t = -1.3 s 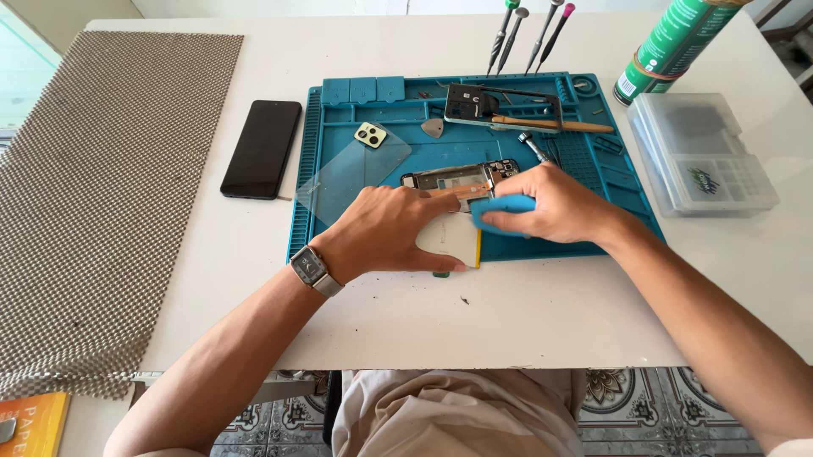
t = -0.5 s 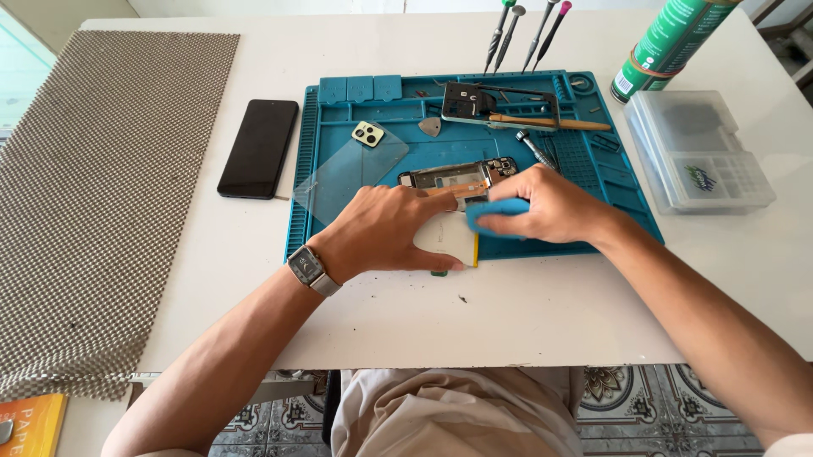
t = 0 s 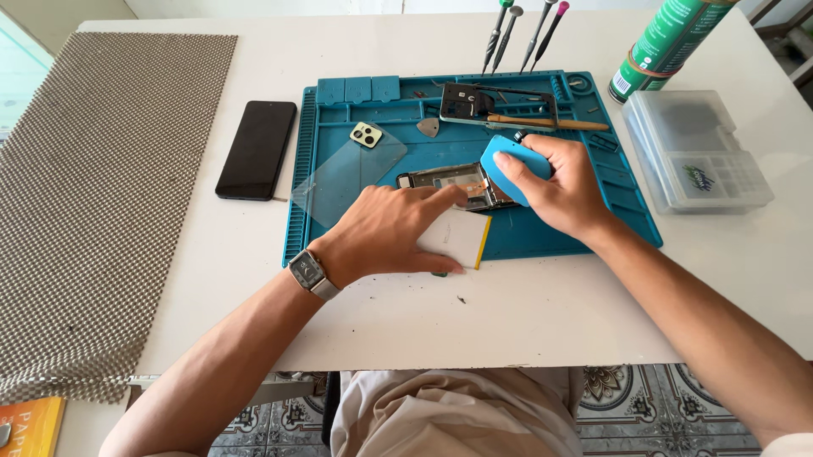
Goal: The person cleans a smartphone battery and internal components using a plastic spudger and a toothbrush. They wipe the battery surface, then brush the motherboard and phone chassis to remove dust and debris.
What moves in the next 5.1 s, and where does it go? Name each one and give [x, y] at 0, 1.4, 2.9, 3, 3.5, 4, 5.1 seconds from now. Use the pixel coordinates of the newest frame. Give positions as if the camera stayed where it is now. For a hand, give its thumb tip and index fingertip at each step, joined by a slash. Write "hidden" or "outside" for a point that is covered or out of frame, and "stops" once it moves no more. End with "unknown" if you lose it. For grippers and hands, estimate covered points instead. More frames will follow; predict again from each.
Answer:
white phone battery with yellow edges: [453, 237] [452, 197] [451, 186] [451, 187] [455, 190] [451, 195] [449, 216]
blue plastic pry card: [514, 168] [525, 160] [501, 191] [500, 192] [500, 184] [499, 193] [482, 202]
left hand: [460, 276]/[458, 200] [461, 235]/[442, 169] [432, 169]/[435, 166] [431, 168]/[438, 171] [435, 170]/[444, 189] [429, 164]/[439, 180] [439, 182]/[433, 190]
right hand: [501, 160]/[524, 183] [516, 147]/[513, 150] [493, 179]/[497, 203] [494, 179]/[495, 200] [491, 175]/[489, 189] [485, 183]/[488, 177] [463, 213]/[476, 206]

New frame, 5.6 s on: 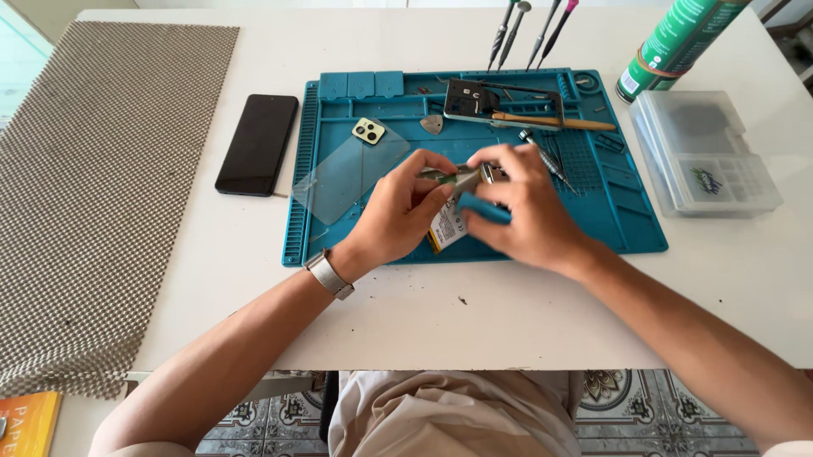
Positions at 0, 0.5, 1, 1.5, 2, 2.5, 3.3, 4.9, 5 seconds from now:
white phone battery with yellow edges: [448, 218] [441, 229] [447, 229] [453, 224] [444, 230] [442, 232] [460, 206] [445, 219] [444, 218]
blue plastic pry card: [483, 209] [470, 225] [485, 215] [493, 207] [479, 217] [475, 224] [516, 175] [487, 215] [487, 217]
left hand: [450, 188]/[448, 175] [454, 195]/[459, 183] [452, 194]/[459, 184] [449, 194]/[455, 186] [452, 192]/[459, 184] [452, 192]/[459, 182] [458, 208]/[463, 178] [447, 170]/[473, 195] [447, 170]/[480, 188]
right hand: [466, 220]/[470, 204] [456, 241]/[458, 218] [470, 230]/[484, 223] [475, 223]/[485, 212] [459, 234]/[466, 217] [459, 238]/[461, 218] [493, 188]/[515, 192] [468, 225]/[472, 202] [466, 228]/[464, 201]

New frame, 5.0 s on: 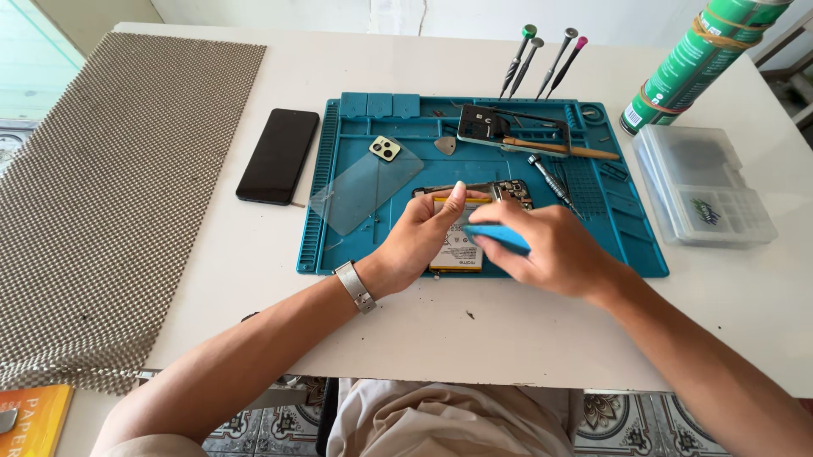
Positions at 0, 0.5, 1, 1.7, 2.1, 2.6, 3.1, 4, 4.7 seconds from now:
blue plastic pry card: [498, 235] hidden hidden [499, 227] [501, 219] [503, 223] [505, 213] [494, 232] [496, 227]
left hand: [461, 190]/[490, 208] [459, 190]/[492, 209] [460, 191]/[491, 206] [459, 188]/[484, 217] [459, 191]/[487, 216] [458, 192]/[486, 217] [459, 191]/[485, 216] [445, 179]/[483, 205] [449, 177]/[487, 203]
right hand: [477, 245]/[477, 219] outside outside/[631, 451] [488, 232]/[488, 212] [485, 233]/[486, 213] [489, 232]/[491, 214] [486, 227]/[499, 211] [483, 236]/[500, 223] [483, 237]/[500, 222]

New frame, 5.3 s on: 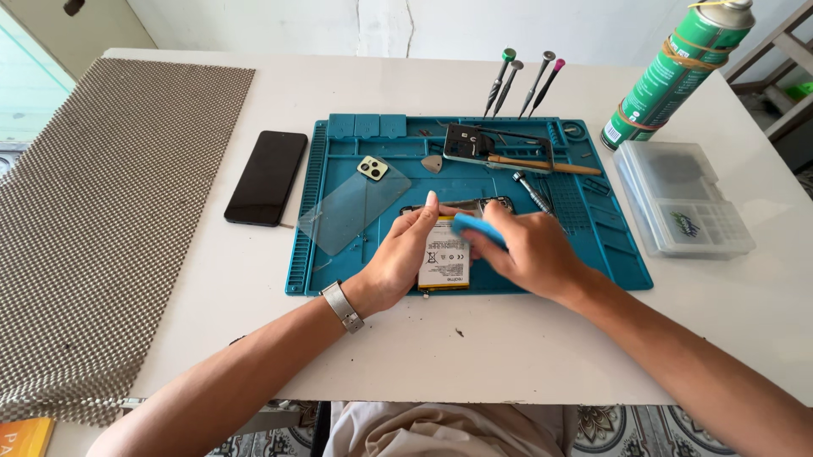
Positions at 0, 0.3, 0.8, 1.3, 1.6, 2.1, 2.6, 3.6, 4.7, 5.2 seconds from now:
blue plastic pry card: [479, 228] [470, 249] [467, 252] [461, 242] [456, 255] [455, 258] [467, 233] [483, 235] [492, 237] [492, 239]
left hand: [431, 199]/[464, 222] [433, 197]/[470, 219] [431, 199]/[472, 222] [429, 197]/[467, 220] [431, 195]/[467, 220] [431, 196]/[473, 221] [429, 196]/[468, 219] [432, 195]/[473, 220] [460, 217]/[477, 227] [459, 214]/[469, 233]
right hand: [465, 242]/[489, 232] [461, 248]/[481, 236] [459, 252]/[479, 239] [451, 246]/[476, 238] [447, 254]/[472, 238] [447, 259]/[469, 242] [452, 246]/[473, 235] [466, 252]/[488, 243] [477, 247]/[487, 241] [476, 247]/[487, 235]

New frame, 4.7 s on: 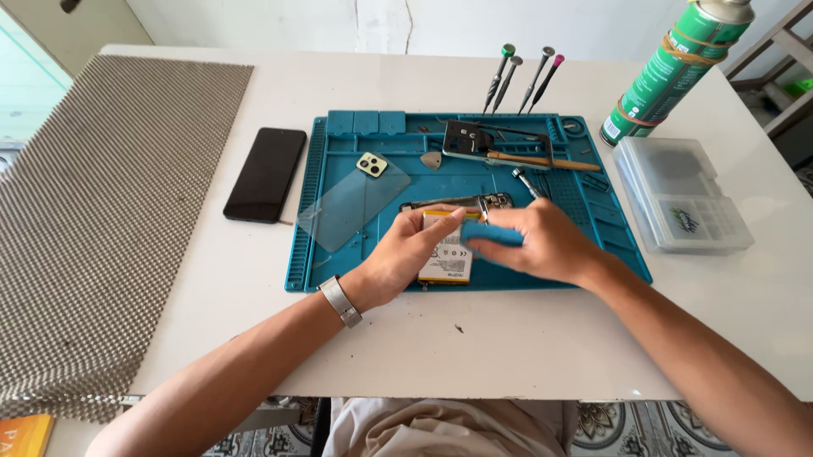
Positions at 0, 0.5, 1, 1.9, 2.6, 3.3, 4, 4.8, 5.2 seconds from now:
blue plastic pry card: [492, 234] [492, 235] [496, 229] [493, 238] [496, 248] [498, 240] [525, 206] [510, 227] [505, 224]
left hand: [461, 214]/[477, 224] [459, 211]/[469, 229] [456, 211]/[479, 220] [459, 210]/[473, 228] [458, 212]/[475, 220] [460, 212]/[475, 220] [479, 256]/[483, 230] [478, 258]/[485, 234] [478, 259]/[481, 243]
right hand: [477, 243]/[487, 237] [476, 244]/[487, 231] [478, 244]/[484, 231] [478, 250]/[479, 237] [480, 258]/[477, 239] [483, 251]/[482, 238] [505, 215]/[544, 229] [492, 234]/[519, 243] [487, 232]/[512, 238]

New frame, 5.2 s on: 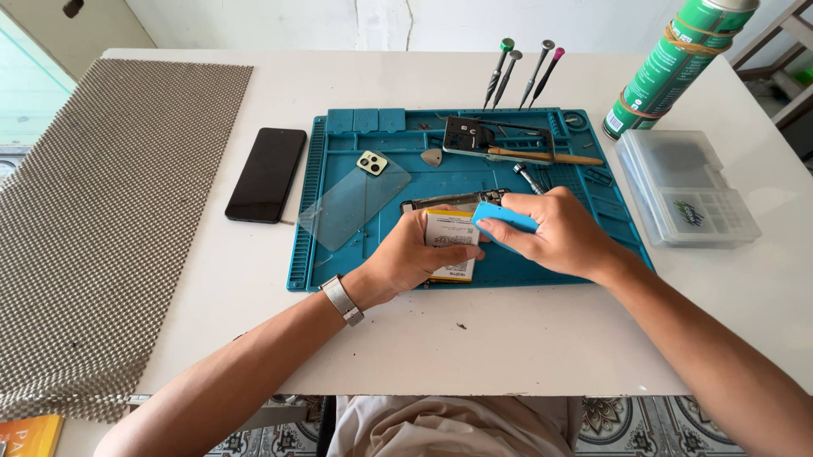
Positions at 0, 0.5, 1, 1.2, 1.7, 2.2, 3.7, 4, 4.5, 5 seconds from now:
white phone battery with yellow edges: [451, 246] [452, 244] [455, 242] [455, 243] [456, 243] [462, 245] [467, 251] [465, 246] [465, 248] [468, 240]
blue plastic pry card: [504, 218] [500, 211] [500, 205] [499, 202] [497, 207] [498, 213] [486, 233] [486, 226] [492, 225] [525, 203]
left hand: [477, 254]/[481, 238] [476, 253]/[483, 236] [477, 249]/[485, 229] [477, 249]/[487, 235] [477, 249]/[487, 233] [474, 259]/[489, 204] [474, 293]/[501, 212] [474, 291]/[496, 209] [473, 290]/[499, 226] [474, 252]/[474, 218]
right hand: [486, 226]/[512, 232] [482, 226]/[511, 224] [484, 218]/[513, 214] [483, 216]/[512, 212] [484, 218]/[508, 210] [480, 224]/[492, 209] [465, 243]/[482, 234] [467, 239]/[483, 229] [470, 239]/[483, 223] [502, 208]/[521, 200]

